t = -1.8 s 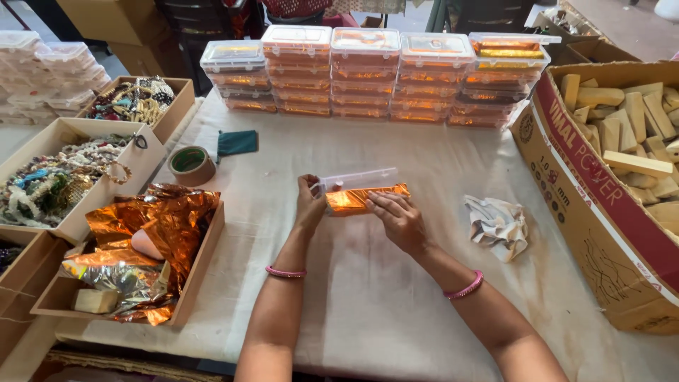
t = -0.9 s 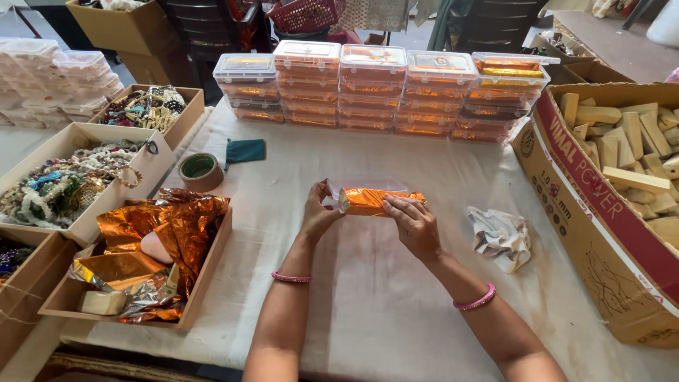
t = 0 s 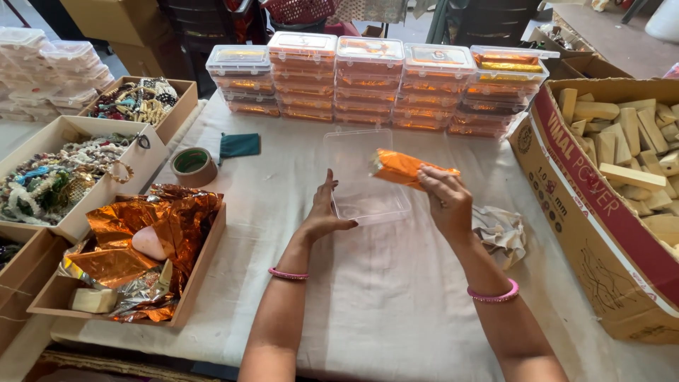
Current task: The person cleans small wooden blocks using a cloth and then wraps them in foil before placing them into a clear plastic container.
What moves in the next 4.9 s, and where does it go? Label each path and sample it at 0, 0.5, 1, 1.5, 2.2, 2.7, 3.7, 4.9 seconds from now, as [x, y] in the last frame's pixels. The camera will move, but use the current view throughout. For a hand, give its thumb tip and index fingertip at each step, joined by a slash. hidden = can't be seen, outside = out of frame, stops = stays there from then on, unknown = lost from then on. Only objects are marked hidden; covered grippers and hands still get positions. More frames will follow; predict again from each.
clear plastic container: [367, 196] [370, 202] [368, 198] [368, 198] [368, 198] [368, 198] [368, 198] [383, 160]
orange foil packet: [414, 171] [376, 200] [371, 205] [376, 204] [372, 201] [382, 202] [375, 197] [383, 161]
left hand: [355, 223]/[328, 167] [366, 220]/[342, 175] [374, 214]/[368, 193] [367, 213]/[368, 195] [371, 210]/[366, 197] [367, 203]/[362, 197] [358, 197]/[359, 190] [358, 196]/[351, 187]
right hand: [426, 181]/[420, 172] [389, 205]/[380, 198] [387, 203]/[379, 196] [387, 199]/[378, 193] [384, 209]/[377, 194] [385, 201]/[382, 190] [378, 198]/[384, 192] [377, 178]/[379, 171]

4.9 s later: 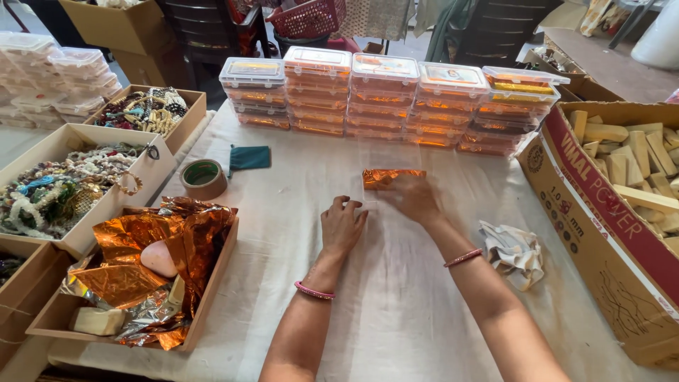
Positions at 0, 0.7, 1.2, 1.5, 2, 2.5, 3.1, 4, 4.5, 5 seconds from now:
clear plastic container: [394, 178] [396, 173] [401, 174] [404, 173] [405, 177] [398, 177] [401, 162] [411, 169] stops
left hand: [366, 213]/[359, 203] [385, 230]/[379, 213] [385, 233]/[378, 206] [387, 232]/[380, 203] [386, 232]/[379, 201] [387, 234]/[380, 203] [387, 233]/[380, 207] [378, 232]/[370, 211] [371, 240]/[364, 219] [381, 239]/[375, 217]
right hand: [384, 195]/[386, 188] [419, 160]/[430, 156] [400, 199]/[395, 193] [426, 156]/[439, 151] [431, 172]/[433, 165] [407, 210]/[424, 168] [434, 137]/[455, 122] outside outside [642, 222]/[660, 209]

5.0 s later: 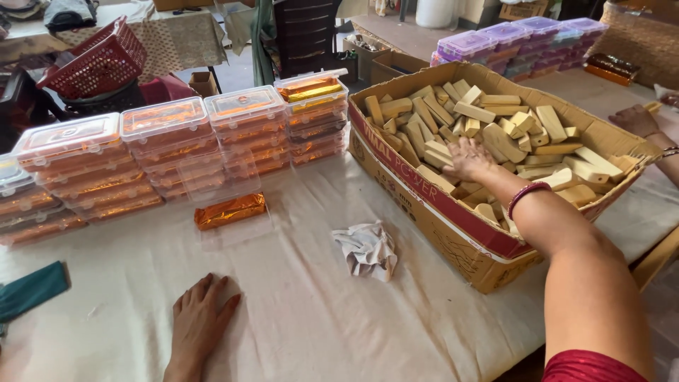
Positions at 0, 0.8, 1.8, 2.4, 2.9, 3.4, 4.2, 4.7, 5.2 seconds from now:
white cleaning cloth: [366, 249] [366, 249] [302, 275] [306, 269] [306, 276] [258, 313] [268, 315] [254, 328] [259, 317]
small wooden block: hidden [258, 310] [265, 303] [265, 303] [272, 283] [278, 267] [264, 276] [253, 275] [255, 271]
small wooden block: hidden [271, 319] [276, 313] [276, 313] [296, 298] [263, 269] [276, 274] [269, 273] [268, 297]
left hand: [236, 299]/[222, 277] [212, 316]/[196, 313] outside outside [294, 313]/[292, 291] [233, 270]/[257, 248] [241, 278]/[274, 259] [229, 281]/[270, 261] [228, 281]/[265, 255]
right hand: [446, 167]/[454, 150] [278, 298]/[279, 274] [312, 271]/[301, 258] [306, 275]/[307, 264] [320, 277]/[305, 274] [282, 307]/[261, 301] [292, 310]/[274, 300] [285, 310]/[259, 304] [289, 304]/[262, 296]

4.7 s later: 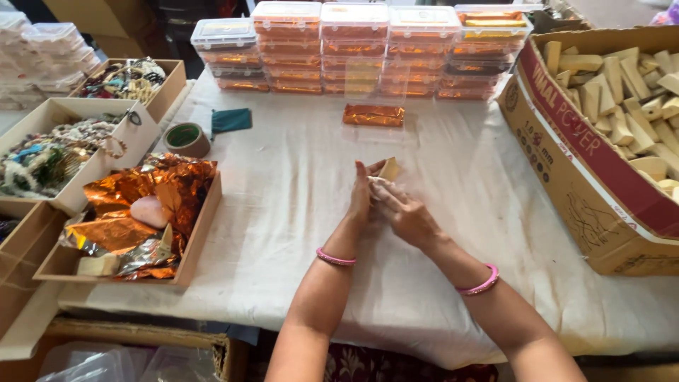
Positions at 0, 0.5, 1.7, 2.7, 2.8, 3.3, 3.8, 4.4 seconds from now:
white cleaning cloth: [380, 189] [389, 179] [402, 174] [408, 167] [394, 181] [395, 175] [409, 175] [410, 160]
small wooden block: [375, 168] [379, 164] [387, 168] [384, 167] [383, 166] [382, 164] [382, 174] [382, 185]
small wooden block: [388, 172] [382, 190] [378, 196] [386, 188] [386, 181] [391, 165] [389, 163] [381, 150]
left hand: [357, 162]/[390, 164] [358, 161]/[389, 157] [357, 160]/[394, 160] [368, 159]/[398, 162] [367, 158]/[398, 160] [364, 158]/[397, 161] [375, 159]/[390, 166] [371, 162]/[371, 155]
right hand: [395, 202]/[378, 186] [402, 197]/[384, 179] [398, 201]/[384, 188] [411, 195]/[398, 176] [402, 202]/[388, 184] [399, 197]/[386, 179] [395, 197]/[387, 186] [409, 181]/[402, 164]

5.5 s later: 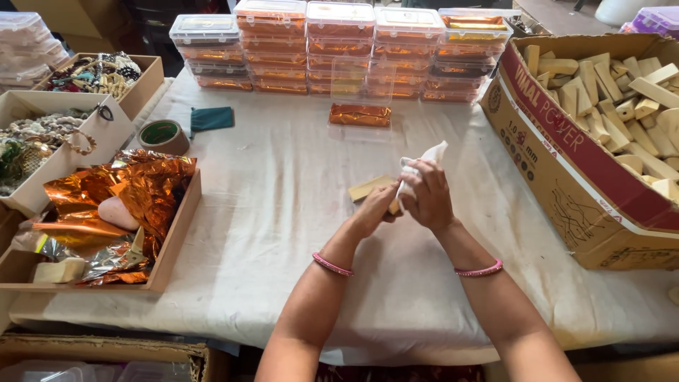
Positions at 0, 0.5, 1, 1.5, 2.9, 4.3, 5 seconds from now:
white cleaning cloth: [422, 164] [375, 194] [385, 178] [364, 187] [421, 161] [397, 162] [398, 170]
small wooden block: [368, 189] [363, 182] [357, 174] [351, 166] [393, 214] stops
small wooden block: [396, 204] [362, 164] [372, 157] [332, 167] [388, 184] [378, 193] [385, 200]
left hand: [395, 177]/[405, 191] [353, 165]/[348, 163] [371, 165]/[374, 171] [326, 168]/[346, 160] [387, 179]/[394, 174] [374, 175]/[379, 174] [389, 193]/[380, 176]
right hand: [400, 190]/[404, 170] [369, 198]/[367, 176] [376, 182]/[386, 168] [362, 199]/[352, 180] [416, 163]/[416, 151] [386, 173]/[389, 155] [398, 165]/[414, 149]

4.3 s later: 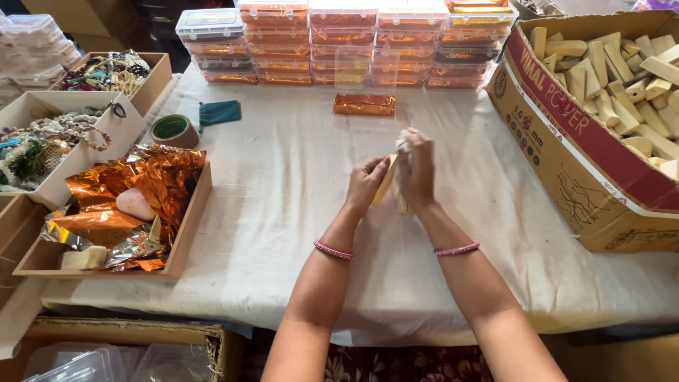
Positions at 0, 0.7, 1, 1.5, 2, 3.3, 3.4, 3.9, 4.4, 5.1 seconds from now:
white cleaning cloth: [404, 146] [405, 156] [352, 164] [390, 159] [407, 144] [410, 159] [409, 166] [413, 148] [413, 143] [372, 151]
small wooden block: [386, 178] [393, 185] [362, 142] [377, 148] [379, 160] [367, 163] [361, 157] [392, 174] [394, 173] [368, 179]
left hand: [382, 161]/[387, 160] [397, 178]/[388, 161] [349, 154]/[365, 143] [370, 150]/[379, 140] [377, 157]/[380, 142] [370, 174]/[362, 153] [367, 163]/[355, 145] [383, 155]/[395, 155] [398, 164]/[401, 157] [354, 153]/[377, 155]
right hand: [393, 158]/[396, 139] [405, 150]/[421, 133] [351, 182]/[355, 152] [390, 162]/[394, 140] [404, 156]/[401, 138] [383, 176]/[382, 156] [391, 173]/[386, 155] [407, 149]/[410, 132] [408, 146]/[415, 132] [372, 171]/[371, 157]

